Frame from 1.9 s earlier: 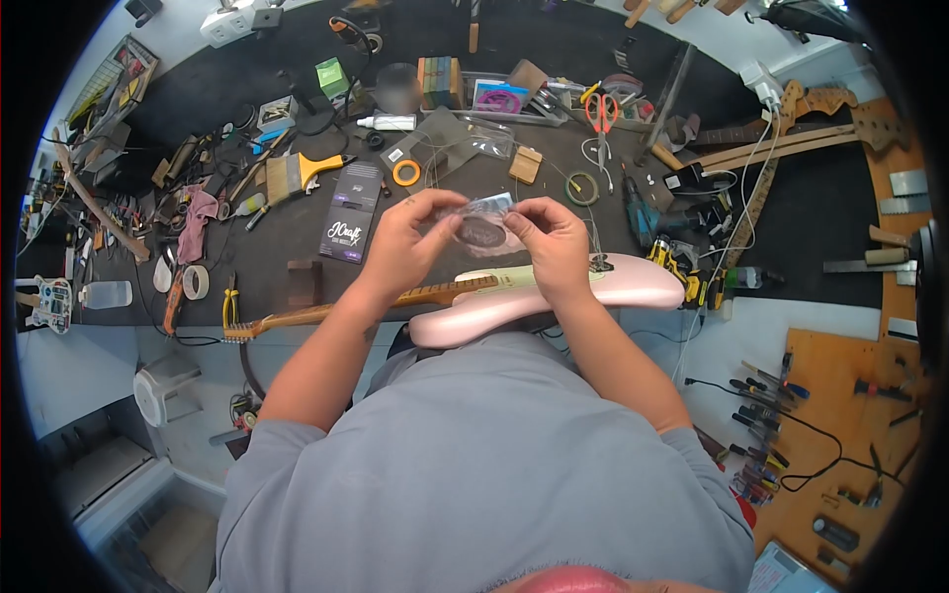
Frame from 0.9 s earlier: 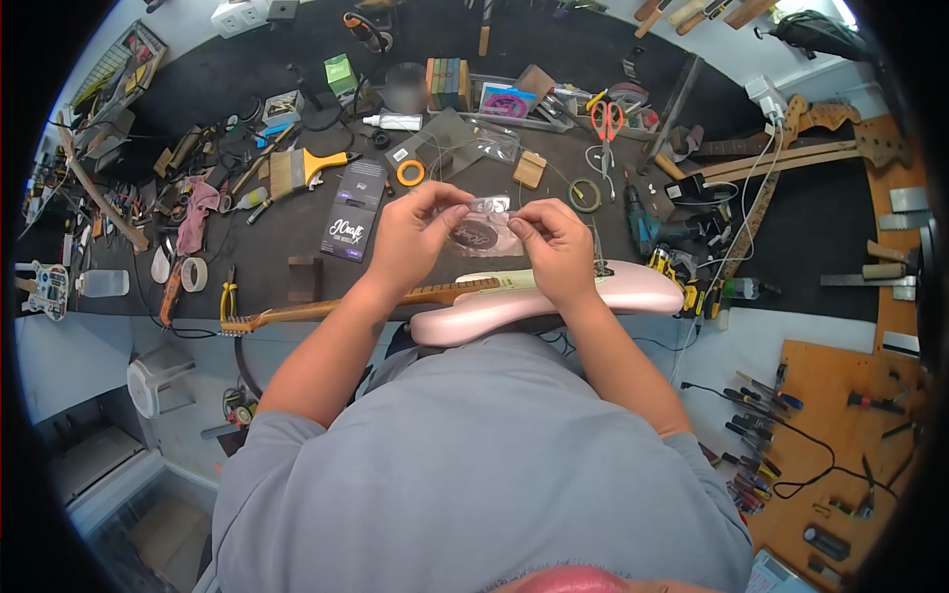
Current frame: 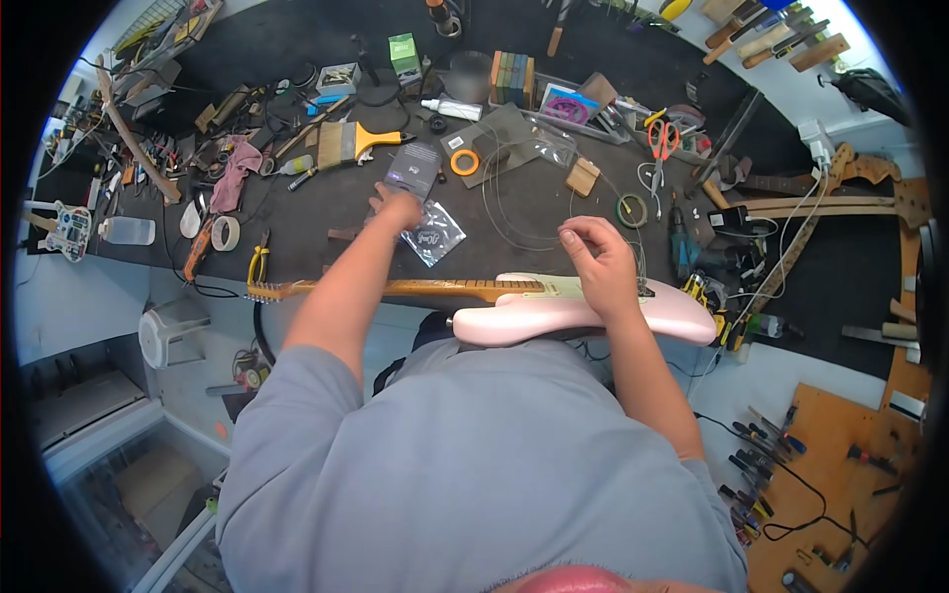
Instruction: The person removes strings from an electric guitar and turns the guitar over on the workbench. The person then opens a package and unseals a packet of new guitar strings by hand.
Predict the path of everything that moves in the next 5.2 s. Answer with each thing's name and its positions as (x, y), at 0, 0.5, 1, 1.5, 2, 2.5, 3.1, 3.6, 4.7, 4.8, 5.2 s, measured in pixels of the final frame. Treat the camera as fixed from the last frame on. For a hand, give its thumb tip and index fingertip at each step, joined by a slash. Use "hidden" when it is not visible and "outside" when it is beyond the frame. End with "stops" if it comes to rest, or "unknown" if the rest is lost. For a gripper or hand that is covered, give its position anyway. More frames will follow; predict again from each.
black guitar string package: (411, 175) (445, 196) (456, 202) (549, 198) (683, 327) (690, 347) (710, 371) (697, 362) (618, 278) (598, 279) (554, 360)
clear plastic packet with round logo: (433, 233) (434, 235) (460, 233) (495, 228) (600, 216) (635, 252) (641, 249) (648, 263) (595, 246) (574, 239) hidden
left hand: (412, 216)/(408, 204) (416, 221)/(415, 213) (437, 222)/(434, 216) (532, 288)/(551, 273) (537, 184)/(550, 172) (610, 216)/(636, 209) (607, 200)/(639, 197) (631, 224)/(660, 220) (577, 236)/(573, 192) (566, 242)/(571, 202) (492, 312)/(518, 315)
right hand: (564, 236)/(566, 231) (563, 236)/(561, 234) (563, 239)/(559, 242) (534, 253)/(542, 169) (726, 296)/(597, 179) (720, 321)/(586, 209) (745, 337)/(602, 204) (733, 332)/(587, 220) (638, 232)/(598, 196) (607, 219)/(590, 195) (585, 337)/(558, 321)

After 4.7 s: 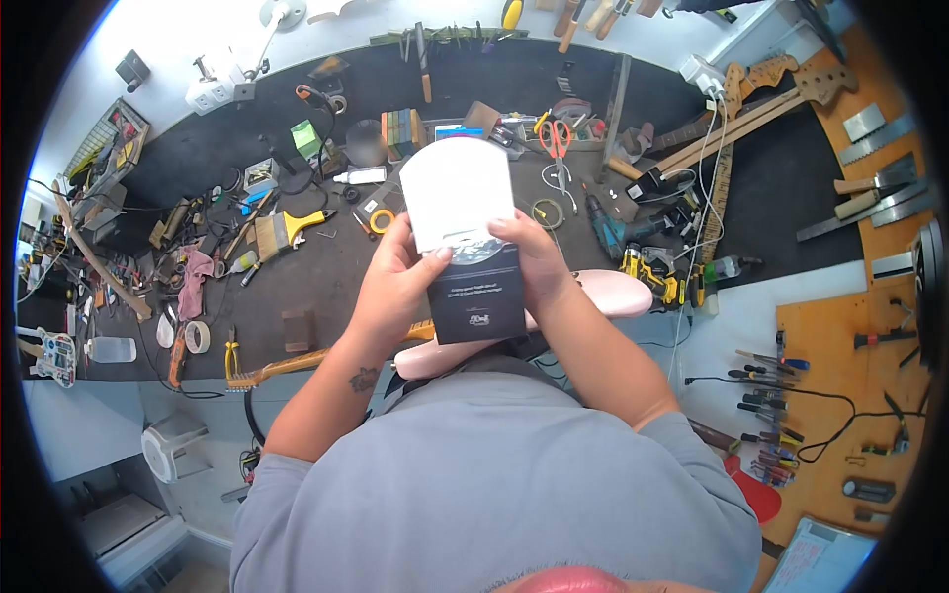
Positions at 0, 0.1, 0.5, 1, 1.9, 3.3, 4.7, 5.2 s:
black guitar string package: (470, 264) (462, 272) (445, 353) (350, 272) (426, 256) (414, 258) (414, 252) (418, 268)
clear plastic packet with round logo: (474, 251) (459, 252) hidden hidden hidden hidden hidden (438, 243)
left hand: (445, 246)/(438, 213) (442, 255)/(441, 222) (401, 333)/(422, 328) (335, 272)/(334, 259) (421, 256)/(414, 222) (378, 237)/(435, 236) (397, 253)/(426, 229) (371, 261)/(454, 255)
right hand: (495, 223)/(461, 208) (475, 224)/(459, 210) (491, 331)/(459, 324) (527, 299)/(521, 285) (444, 265)/(444, 232) (442, 238)/(443, 229) (450, 257)/(444, 224) (473, 224)/(467, 210)

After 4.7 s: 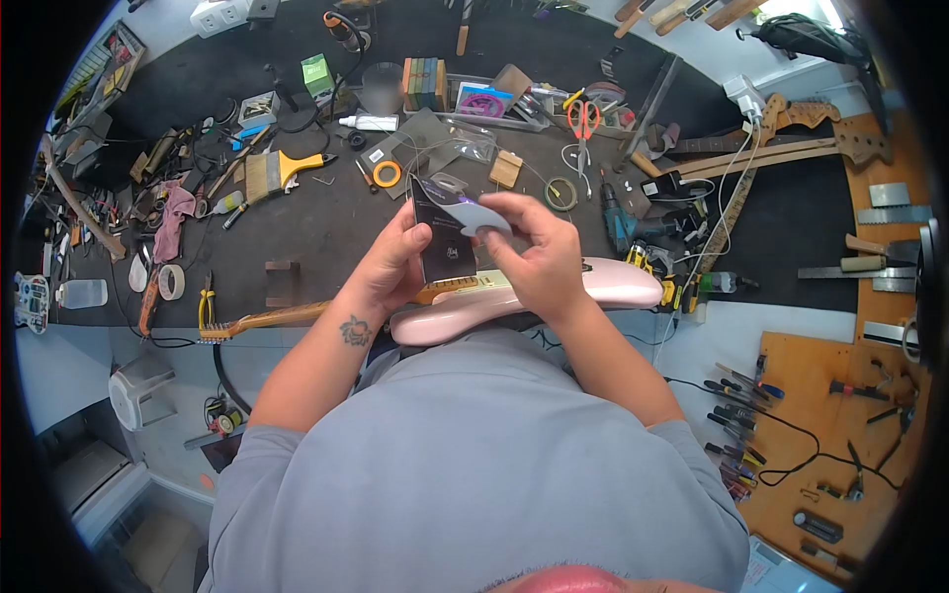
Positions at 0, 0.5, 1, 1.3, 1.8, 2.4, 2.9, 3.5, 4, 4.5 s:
pink electric guitar: (474, 299) (474, 299) (474, 299) (474, 299) (474, 299) (474, 299) (474, 299) (474, 299) (501, 302) (511, 326)
black guitar string package: (448, 230) (451, 251) (458, 255) (450, 230) (461, 233) (437, 198) (330, 210) stops
left hand: (427, 227)/(454, 199) (397, 234)/(483, 235) (410, 248)/(486, 242) (411, 190)/(475, 208) (432, 187)/(481, 200) (395, 174)/(461, 173) (356, 241)/(317, 213) (376, 312)/(379, 283) (352, 299)/(366, 300) (367, 329)/(377, 321)
right hand: (483, 238)/(483, 201) (516, 206)/(515, 191) (493, 229)/(521, 191) (523, 223)/(529, 192) (488, 257)/(490, 215) (441, 299)/(443, 238) (523, 268)/(515, 250) (674, 246)/(674, 229) (633, 278)/(627, 274) (600, 308)/(610, 284)

